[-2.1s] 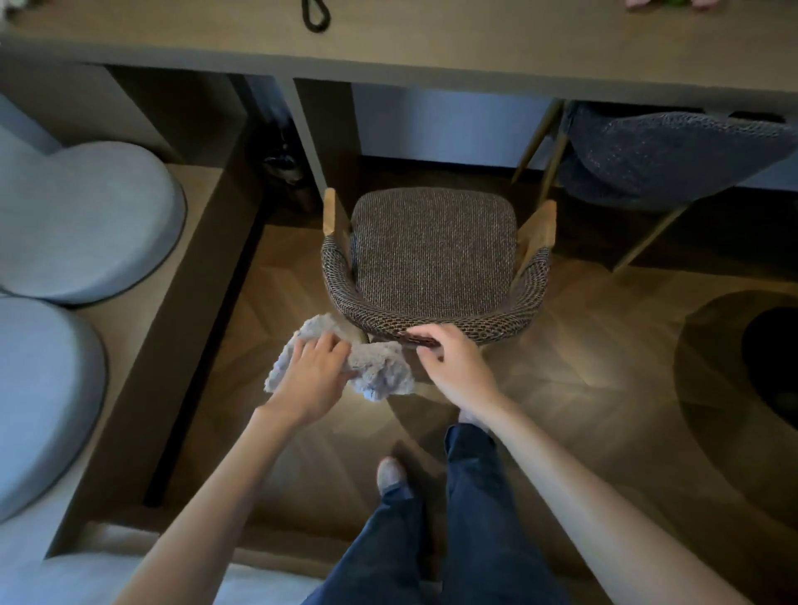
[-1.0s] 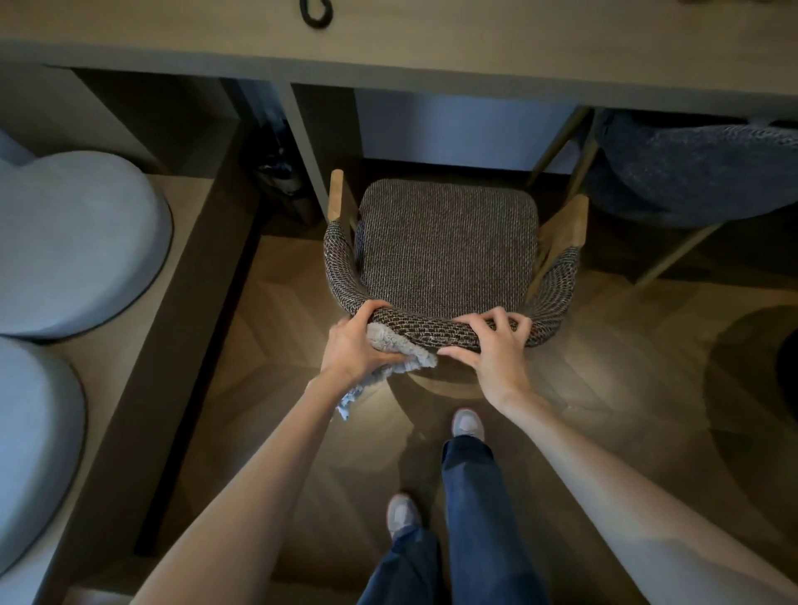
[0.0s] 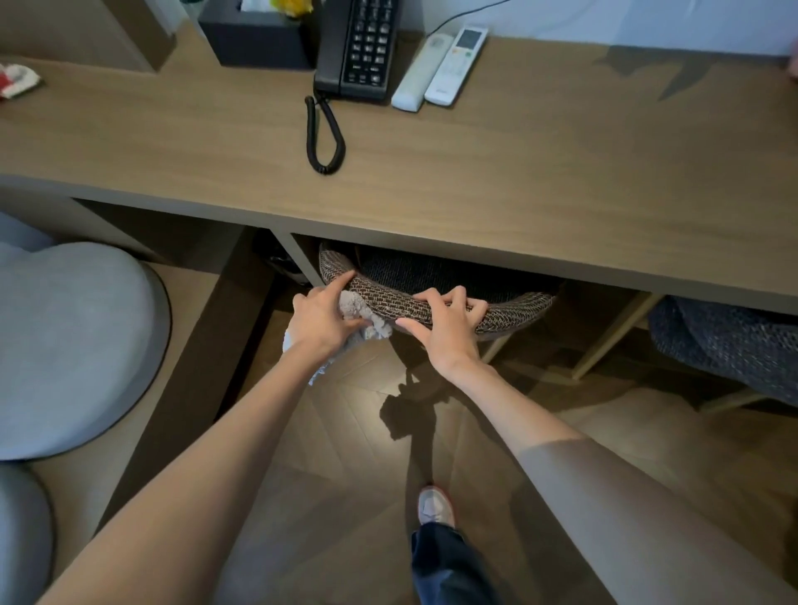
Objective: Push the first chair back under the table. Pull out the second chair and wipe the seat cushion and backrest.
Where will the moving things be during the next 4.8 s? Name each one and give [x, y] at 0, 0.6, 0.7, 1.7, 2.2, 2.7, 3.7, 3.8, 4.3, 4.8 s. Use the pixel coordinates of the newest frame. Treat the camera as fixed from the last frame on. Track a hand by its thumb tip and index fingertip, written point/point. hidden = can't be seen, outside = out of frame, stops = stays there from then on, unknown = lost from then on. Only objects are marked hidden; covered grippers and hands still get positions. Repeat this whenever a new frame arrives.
woven fabric wooden armchair: [430, 284] [441, 299] stops
woven fabric wooden armchair: [723, 347] [723, 347] [723, 347] [723, 347] outside [769, 376] [613, 552] [596, 557] [562, 555] [534, 559]
light gray cleaning cloth: [353, 322] [383, 377] [401, 404] outside outside outside outside outside outside outside
left hand: [369, 317]/[349, 267] [402, 363]/[382, 326] [423, 390]/[403, 346] outside outside outside outside outside outside outside
right hand: [399, 317]/[418, 298] [463, 348]/[453, 320] [494, 382]/[482, 352] outside outside outside outside outside outside outside

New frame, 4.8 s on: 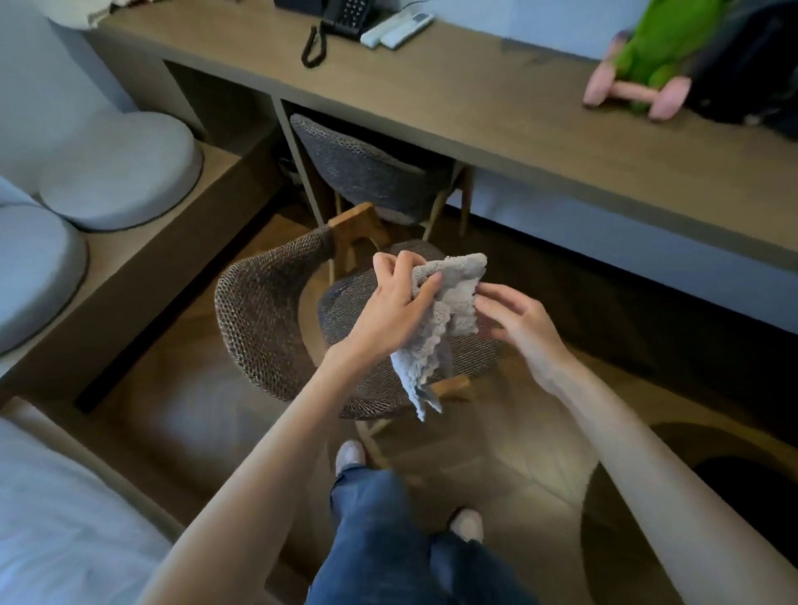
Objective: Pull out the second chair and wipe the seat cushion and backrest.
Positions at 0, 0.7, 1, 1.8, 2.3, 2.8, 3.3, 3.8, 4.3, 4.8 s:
light gray cleaning cloth: [436, 318] [510, 220] [497, 201] [544, 224] [517, 229] [475, 260] [415, 267] [400, 313] [435, 316] [435, 322]
left hand: [438, 275]/[428, 273] [497, 199]/[493, 204] [483, 214]/[475, 212] [532, 218]/[494, 220] [526, 258]/[511, 276] [442, 302]/[431, 302] [405, 316]/[400, 309] [405, 343]/[402, 339] [431, 342]/[426, 341] [423, 354]/[418, 359]
right hand: [472, 297]/[464, 287] [531, 191]/[519, 187] [496, 171]/[487, 171] [490, 177]/[487, 168] [494, 176]/[488, 173] [450, 191]/[444, 200] [420, 215]/[417, 217] [410, 291]/[412, 291] [430, 274]/[429, 273] [418, 285]/[415, 274]

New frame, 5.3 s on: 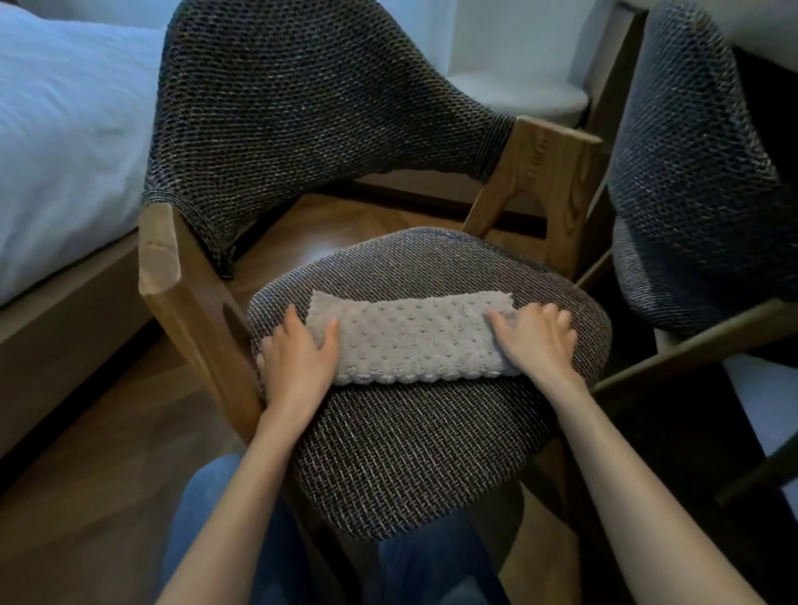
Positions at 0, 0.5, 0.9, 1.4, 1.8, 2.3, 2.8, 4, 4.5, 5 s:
light gray cleaning cloth: [418, 337] [428, 333] [411, 325] [354, 333] [362, 334] [403, 308] [384, 308] [410, 222] [356, 246] [420, 230]
left hand: [329, 319]/[286, 306] [325, 327]/[317, 310] [323, 325]/[314, 297] [290, 317]/[300, 302] [324, 328]/[322, 306] [355, 323]/[359, 307] [330, 329]/[337, 301] [360, 281]/[350, 262] stops
right hand: [493, 310]/[530, 317] [506, 298]/[539, 297] [445, 262]/[456, 269] [355, 287]/[347, 271] [388, 315]/[409, 291] [418, 283]/[401, 251] [370, 316]/[390, 282] [406, 216]/[409, 197] [338, 239]/[348, 249] [416, 218]/[423, 223]

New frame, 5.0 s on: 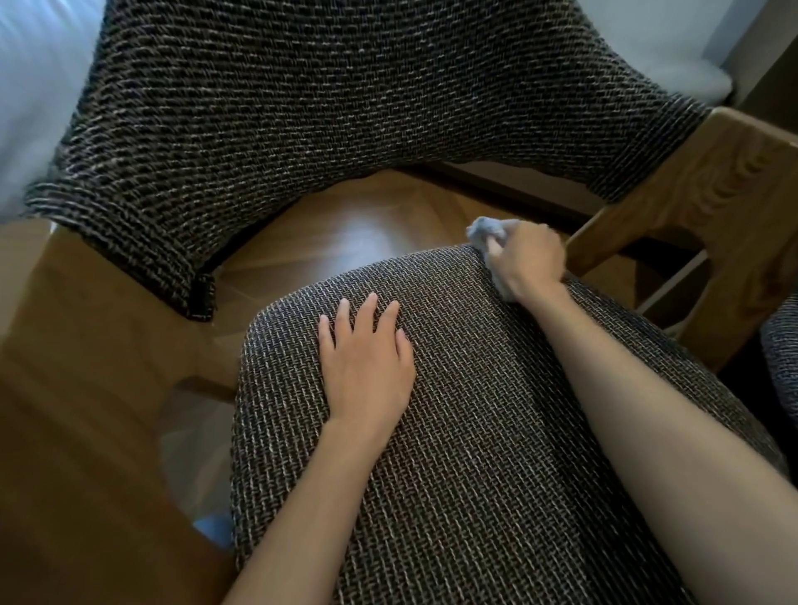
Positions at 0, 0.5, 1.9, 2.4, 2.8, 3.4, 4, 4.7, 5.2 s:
light gray cleaning cloth: [493, 250] [482, 243] [470, 308] [521, 351] [548, 365] [568, 431] [604, 537] outside [710, 533]
left hand: [400, 324]/[391, 290] [400, 321]/[392, 289] [434, 340]/[423, 302] [440, 345]/[433, 306] [489, 393]/[487, 342] [482, 412]/[487, 363] [477, 428]/[482, 378] [471, 449]/[475, 395] [467, 452]/[471, 400]
right hand: [491, 233]/[498, 239] [485, 227]/[493, 233] [476, 322]/[477, 320] [527, 365]/[533, 358] [558, 375]/[557, 354] [580, 451]/[576, 426] [613, 554]/[613, 522] outside/[643, 582] [725, 543]/[717, 547]

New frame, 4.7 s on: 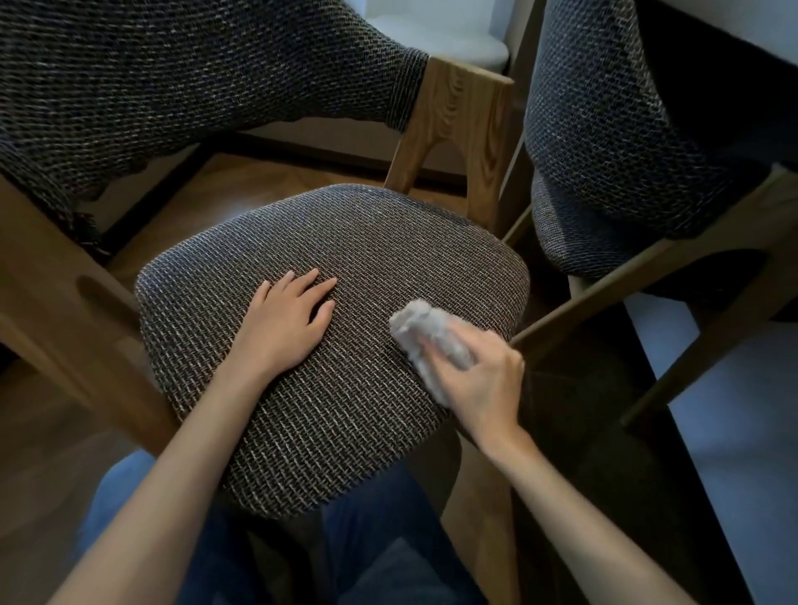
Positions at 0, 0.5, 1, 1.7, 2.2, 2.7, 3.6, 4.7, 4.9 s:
light gray cleaning cloth: [426, 339] [470, 296] [358, 301] [252, 224] [246, 203] [156, 245] [209, 223] [192, 261] [280, 207]
left hand: [333, 300]/[333, 273] [329, 301]/[330, 275] [292, 291]/[283, 273] [266, 280]/[258, 262] [227, 286]/[207, 266] [227, 285]/[208, 267] [231, 288]/[213, 273] [237, 318]/[238, 303] [237, 319]/[238, 303]
right hand: [425, 336]/[433, 325] [474, 295]/[478, 304] [347, 290]/[354, 286] [238, 220]/[255, 225] [234, 195]/[247, 195] [139, 244]/[155, 245] [198, 218]/[202, 215] [192, 260]/[188, 250] [282, 204]/[281, 195]

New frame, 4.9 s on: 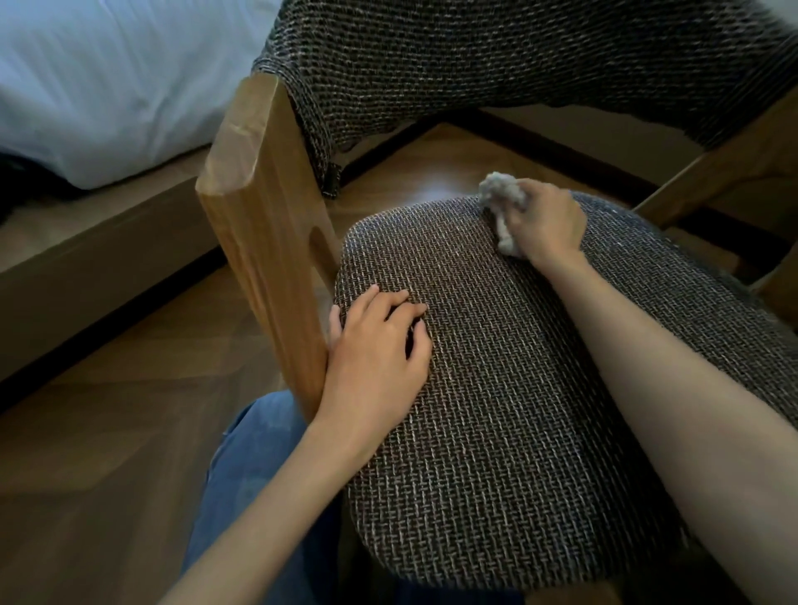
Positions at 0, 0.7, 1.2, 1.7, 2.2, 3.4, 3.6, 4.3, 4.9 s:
light gray cleaning cloth: [501, 203] [413, 216] [426, 246] [453, 256] [364, 282] [417, 312] [366, 346] [365, 383] [489, 402]
left hand: [421, 319]/[427, 299] [431, 351]/[446, 325] [425, 367]/[443, 345] [339, 397]/[319, 394] [336, 376]/[270, 311] [331, 366]/[302, 324] [332, 365]/[302, 320] [335, 361]/[299, 311] [333, 362]/[300, 313]
right hand: [506, 201]/[508, 190] [414, 216]/[410, 202] [431, 247]/[421, 229] [451, 252]/[453, 233] [367, 277]/[354, 260] [440, 327]/[429, 302] [375, 355]/[367, 325] [376, 395]/[375, 371] [502, 401]/[509, 396]

